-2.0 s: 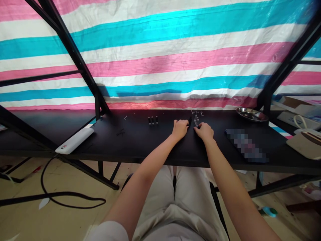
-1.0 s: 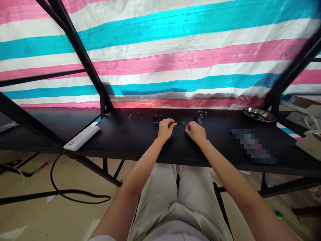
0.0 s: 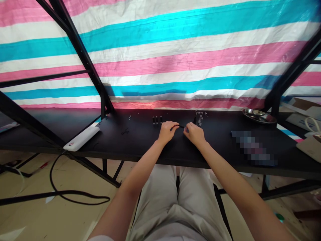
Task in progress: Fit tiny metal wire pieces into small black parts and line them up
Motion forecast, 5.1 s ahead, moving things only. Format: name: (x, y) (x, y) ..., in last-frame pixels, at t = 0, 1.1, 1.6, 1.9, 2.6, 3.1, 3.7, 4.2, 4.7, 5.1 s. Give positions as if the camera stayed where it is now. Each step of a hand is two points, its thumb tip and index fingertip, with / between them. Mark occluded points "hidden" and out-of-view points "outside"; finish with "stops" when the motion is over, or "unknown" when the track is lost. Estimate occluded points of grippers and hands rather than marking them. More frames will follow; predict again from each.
small black tube: (181, 126) (174, 117) (165, 118) stops
small black tube: (195, 119) (195, 119) (195, 119) (195, 119) (195, 119) (195, 119) (195, 119) (195, 120) (183, 124) (180, 123)
tiny silver metal piece: (184, 127) (174, 121) (165, 121) stops
left hand: (178, 126)/(179, 125) (173, 116)/(172, 117) (164, 117)/(164, 117) (164, 116)/(164, 116) (165, 117)/(165, 116) (167, 117)/(167, 114) (192, 126)/(196, 118) (192, 122)/(192, 123) (181, 125)/(182, 124) (177, 124)/(177, 123)
right hand: (186, 129)/(187, 130) (183, 129)/(181, 127) (184, 129)/(181, 128) (184, 129)/(182, 128) (184, 129)/(182, 128) (201, 120)/(199, 118) (200, 127)/(202, 125) (199, 125)/(202, 124) stops

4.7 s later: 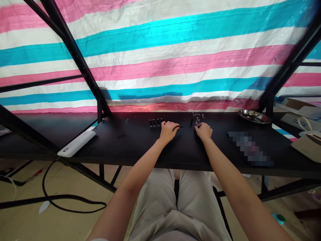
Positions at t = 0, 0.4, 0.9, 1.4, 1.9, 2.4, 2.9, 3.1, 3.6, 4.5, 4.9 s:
small black tube: (180, 127) (176, 126) (177, 126) (178, 127) (179, 129) (179, 130) (180, 130) (175, 125) (167, 121) stops
tiny silver metal piece: (197, 125) (197, 125) (185, 127) (184, 128) (182, 129) (183, 130) (183, 130) (177, 127) (167, 124) stops
left hand: (178, 127)/(179, 126) (174, 127)/(174, 126) (175, 127)/(175, 126) (176, 128)/(176, 127) (178, 130)/(179, 128) (179, 131)/(179, 130) (181, 131)/(181, 131) (175, 124)/(177, 125) (165, 119)/(167, 120) (164, 119)/(167, 120) (165, 122)/(170, 119)
right hand: (196, 126)/(198, 126) (196, 127)/(197, 128) (186, 129)/(187, 130) (187, 129)/(187, 130) (185, 129)/(185, 131) (184, 131)/(185, 134) (185, 131)/(185, 133) (183, 130)/(182, 128) (183, 131)/(182, 130) (184, 130)/(182, 131) (188, 130)/(188, 131)

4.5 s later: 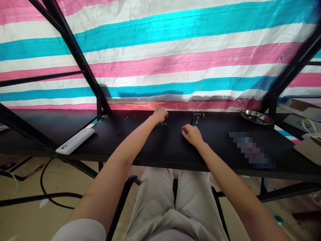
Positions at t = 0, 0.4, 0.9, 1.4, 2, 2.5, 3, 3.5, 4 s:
small black tube: (193, 121) (193, 121) (193, 121) (191, 121) (175, 128) (173, 125) (173, 123) (175, 125) (176, 122)
tiny silver metal piece: (197, 123) (197, 123) (197, 123) (194, 121) (178, 128) (177, 125) (177, 124) (178, 126) (178, 123)
left hand: (164, 118)/(166, 119) (165, 121)/(169, 118) (179, 130)/(182, 127) (175, 130)/(178, 128) (176, 131)/(178, 123) (172, 126)/(173, 124) (171, 124)/(172, 122) (175, 127)/(175, 126) (174, 120)/(175, 120)
right hand: (184, 130)/(182, 131) (188, 130)/(188, 131) (191, 127)/(197, 125) (189, 123)/(194, 122) (178, 129)/(180, 130) (177, 127)/(177, 128) (178, 127)/(177, 127) (178, 128)/(176, 124) (179, 128)/(178, 121)

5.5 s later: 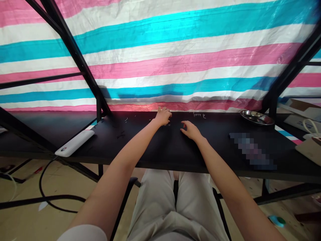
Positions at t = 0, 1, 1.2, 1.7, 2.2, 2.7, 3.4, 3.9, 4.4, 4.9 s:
small black tube: (169, 121) (170, 123) (170, 123) (170, 123) (170, 123) (170, 123) (170, 123) (169, 123) (169, 124) (179, 128)
tiny silver metal piece: (169, 125) (170, 126) (170, 126) (170, 126) (170, 126) (170, 126) (170, 126) (169, 126) (169, 127) (179, 131)
left hand: (169, 121)/(171, 118) (181, 138)/(182, 132) (179, 138)/(182, 134) (179, 139)/(182, 134) (179, 139)/(182, 135) (178, 138)/(181, 135) (158, 127)/(160, 125) (159, 127)/(161, 125) (160, 127)/(162, 125) (169, 130)/(170, 126)
right hand: (182, 129)/(181, 123) (187, 132)/(188, 128) (187, 132)/(187, 128) unknown

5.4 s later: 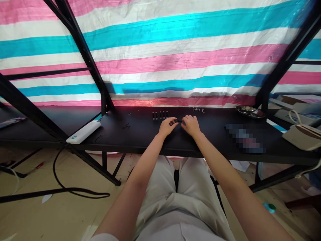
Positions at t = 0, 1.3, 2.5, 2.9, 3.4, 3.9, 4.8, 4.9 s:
small black tube: (179, 121) (178, 121) (181, 118) (193, 115) stops
tiny silver metal piece: (182, 121) (181, 122) (182, 118) (194, 115) (196, 114) (198, 116) stops
left hand: (177, 124)/(177, 119) (175, 122)/(176, 121) (175, 123)/(176, 119) (175, 123)/(176, 122) (176, 123)/(177, 123) (175, 123)/(176, 123) (170, 118)/(167, 109) (170, 118)/(167, 110)
right hand: (183, 123)/(182, 122) (182, 124)/(182, 123) (181, 120)/(182, 120) (194, 116)/(195, 115) (195, 117)/(195, 117) (197, 119)/(197, 118) (181, 124)/(180, 125) (180, 124)/(180, 125)

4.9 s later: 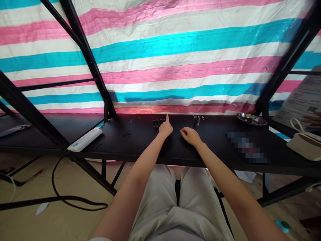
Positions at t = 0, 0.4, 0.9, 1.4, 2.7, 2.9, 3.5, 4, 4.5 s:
small black tube: (168, 121) (169, 120) (176, 126) (178, 127) (176, 128) stops
left hand: (171, 126)/(168, 117) (169, 124)/(171, 122) (173, 127)/(173, 125) (177, 128)/(175, 126) (174, 125)/(174, 131) (173, 125)/(173, 132) (171, 124)/(172, 132) stops
right hand: (181, 132)/(181, 133) (181, 132)/(181, 133) (183, 128)/(182, 127) (184, 128)/(183, 130) (183, 128)/(182, 132) (182, 129)/(181, 131) (182, 130)/(180, 131) (183, 129)/(179, 129) (181, 130)/(179, 126)

